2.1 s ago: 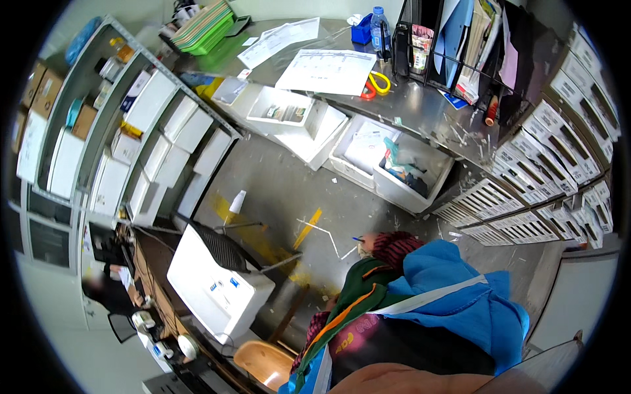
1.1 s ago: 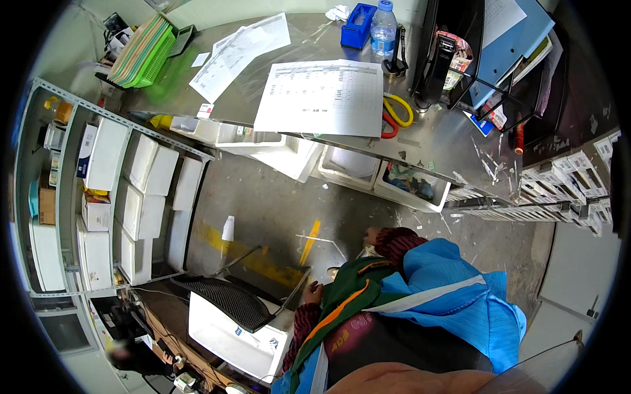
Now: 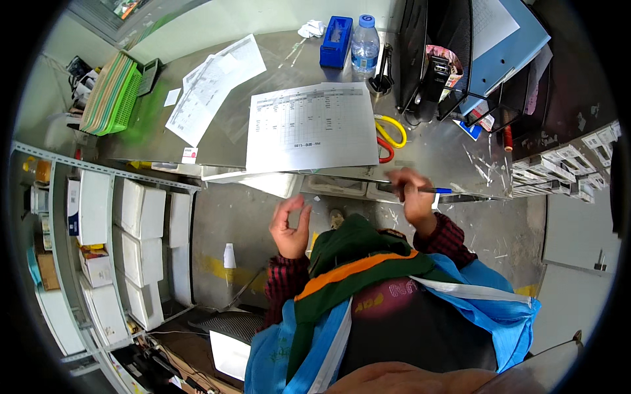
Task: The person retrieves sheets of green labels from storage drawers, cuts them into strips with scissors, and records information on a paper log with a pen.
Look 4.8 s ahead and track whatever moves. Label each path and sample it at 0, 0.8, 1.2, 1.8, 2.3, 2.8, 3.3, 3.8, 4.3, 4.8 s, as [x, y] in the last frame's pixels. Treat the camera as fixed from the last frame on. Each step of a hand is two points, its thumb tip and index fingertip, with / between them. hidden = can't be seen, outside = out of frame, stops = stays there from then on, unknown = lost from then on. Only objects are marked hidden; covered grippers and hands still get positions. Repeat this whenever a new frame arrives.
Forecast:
blue pen: [419, 189] [407, 170] [409, 170] [408, 171] [409, 167] [414, 162] [404, 184] [437, 261] [495, 275] [529, 274]
printed paper log: [312, 126] [314, 130] [313, 129] [297, 132] [298, 134] [299, 133] [462, 179] stops
left hand: [309, 208]/[300, 198] [323, 183]/[326, 161] [324, 183]/[324, 162] [309, 181]/[307, 163] [310, 181]/[307, 163] [310, 180]/[307, 162] [297, 172]/[291, 155] outside/[547, 377] unknown
right hand: [397, 183]/[388, 179] [396, 160]/[402, 151] [395, 160]/[403, 152] [396, 158]/[402, 152] [392, 157]/[402, 150] [403, 150]/[408, 146] [398, 165]/[400, 156] [429, 252]/[432, 242] [496, 269]/[494, 261] [532, 269]/[529, 263]

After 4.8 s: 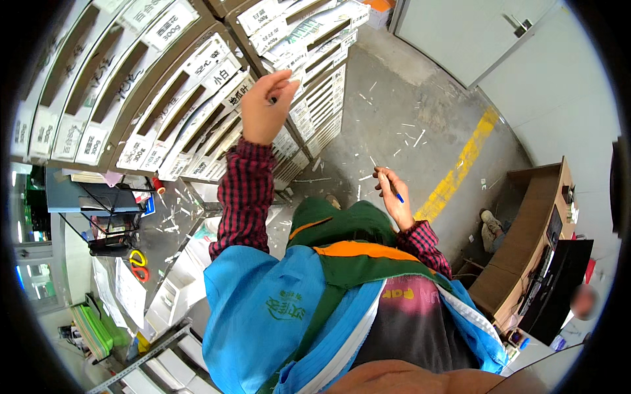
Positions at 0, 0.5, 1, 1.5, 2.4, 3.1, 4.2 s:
blue pen: [388, 181] [366, 114] [332, 69] [328, 75] [406, 98] [359, 83] [355, 86]
white label drawer: hidden [326, 73] [319, 66] [313, 67] [356, 85] [357, 90] [357, 90]
left hand: [293, 86]/[288, 76] [283, 85]/[279, 81] [310, 205]/[305, 206] [331, 232]/[326, 234] [358, 139]/[349, 130] [363, 165]/[354, 159] [341, 174]/[333, 169]
right hand: [381, 176]/[376, 171] [353, 112]/[345, 114] [320, 64]/[314, 62] [317, 73]/[313, 73] [399, 107]/[396, 103] [366, 96]/[355, 81] [360, 102]/[356, 79]

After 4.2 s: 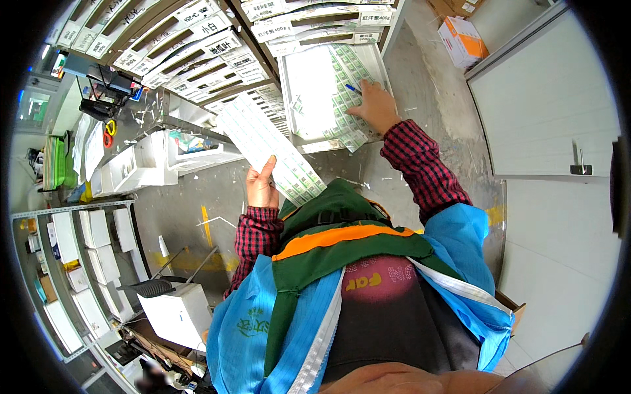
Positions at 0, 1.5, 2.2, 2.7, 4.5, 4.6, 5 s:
blue pen: [357, 92] [413, 112] [416, 144] [351, 145] [116, 116] [117, 114] [106, 129]
narrow green label sheet: [271, 150] [282, 140] [293, 151] [310, 208] [118, 214] [118, 212] [118, 188]
wide green label sheet: [340, 87] [370, 89] [369, 113] [274, 139] [89, 204] [88, 201] [91, 172]
left hand: [273, 159]/[270, 150] [283, 148]/[282, 141] [293, 156]/[279, 138] [290, 186]/[289, 177] [111, 222]/[109, 219] [110, 218]/[108, 215] [107, 189]/[106, 184]
right hand: [351, 109]/[364, 85] [394, 106]/[396, 106] [397, 140]/[396, 134] [330, 151]/[331, 149] [125, 113]/[123, 107] [126, 112]/[124, 105] [115, 130]/[113, 123]

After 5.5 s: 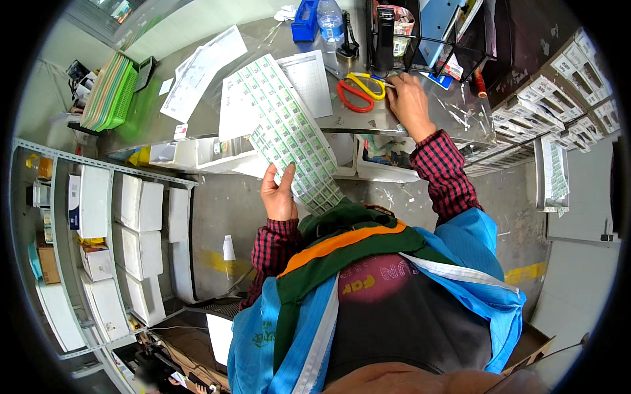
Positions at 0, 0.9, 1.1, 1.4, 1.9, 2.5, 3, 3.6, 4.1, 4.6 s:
blue pen: [386, 82] [393, 88] stops
red and yellow scissors: [357, 88] [358, 74] [371, 86] [374, 167] [367, 155] [390, 152] [401, 193] [378, 216] stops
narrow green label sheet: [301, 177] [300, 166] [301, 165] [297, 177] [274, 166] [256, 99] stops
wide green label sheet: [284, 118] [300, 135] [302, 134] [307, 135] [324, 125] [345, 119] stops
left hand: [291, 169]/[283, 156] [290, 165]/[289, 154] [296, 170]/[282, 154] [299, 177]/[267, 162] [272, 167]/[247, 146] [316, 166]/[321, 161] [347, 161]/[351, 157] [346, 163]/[352, 159] [290, 151]/[300, 148] [335, 162]/[340, 157]
right hand: [389, 90]/[389, 81] [364, 79]/[356, 76] [383, 98]/[372, 79] [367, 180]/[368, 155] [353, 160]/[364, 133] [377, 155]/[389, 134] [390, 197]/[403, 176] [369, 222]/[369, 206] stops

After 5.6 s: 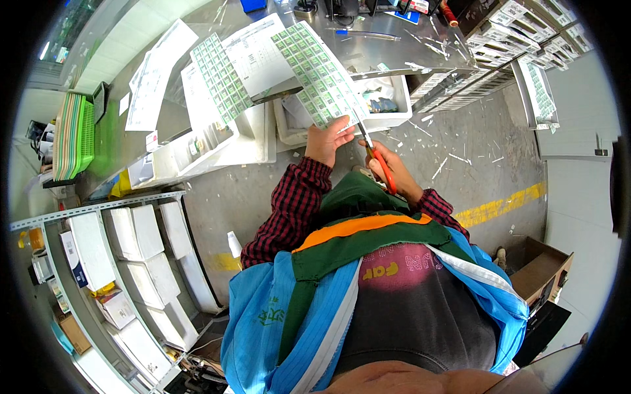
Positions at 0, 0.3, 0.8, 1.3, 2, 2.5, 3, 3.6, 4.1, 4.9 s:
red and yellow scissors: [375, 154] [374, 154] [371, 154] [369, 154] [363, 155] [364, 147] [362, 139] [362, 124] [365, 108] [352, 108]
wide green label sheet: [320, 76] [321, 76] [321, 76] [329, 83] [328, 91] [333, 97] [332, 100] [339, 107] [343, 110] [315, 91]
left hand: [346, 119]/[345, 113] [346, 120]/[345, 114] [345, 121]/[344, 117] [348, 132]/[346, 126] [347, 145]/[345, 136] [353, 156]/[352, 150] [355, 163]/[353, 157] [359, 171]/[357, 166] [362, 178]/[360, 169] [305, 63]/[313, 60]
right hand: [370, 160]/[362, 143] [369, 162]/[362, 145] [365, 164]/[361, 146] [362, 162]/[360, 142] [354, 159]/[355, 151] [355, 152]/[352, 142] [354, 142]/[350, 130] [353, 125]/[349, 117] [355, 108]/[351, 103] [349, 118]/[335, 98]

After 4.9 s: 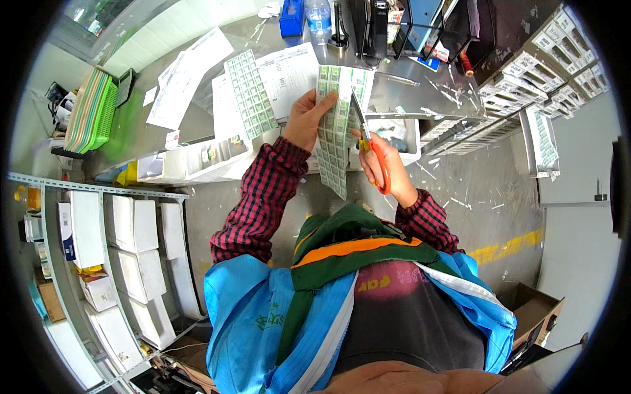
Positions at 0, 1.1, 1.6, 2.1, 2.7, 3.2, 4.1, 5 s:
red and yellow scissors: [369, 144] [378, 160] [373, 152] [351, 103] [328, 72] [326, 67] hidden [345, 75]
wide green label sheet: [337, 123] [313, 131] [330, 132] [334, 106] [314, 81] [312, 76] [322, 81] [284, 132]
left hand: [333, 97]/[340, 95] [322, 123]/[328, 117] [324, 108]/[327, 103] [312, 69]/[313, 69] [284, 47]/[284, 50] [286, 46]/[285, 49] [294, 50]/[295, 54] [233, 121]/[228, 118]
right hand: [364, 153]/[354, 133] [370, 182]/[365, 144] [366, 168]/[357, 129] [334, 103]/[327, 81] [310, 74]/[299, 60] [315, 71]/[306, 57] [319, 82]/[310, 67] [350, 82]/[355, 68]

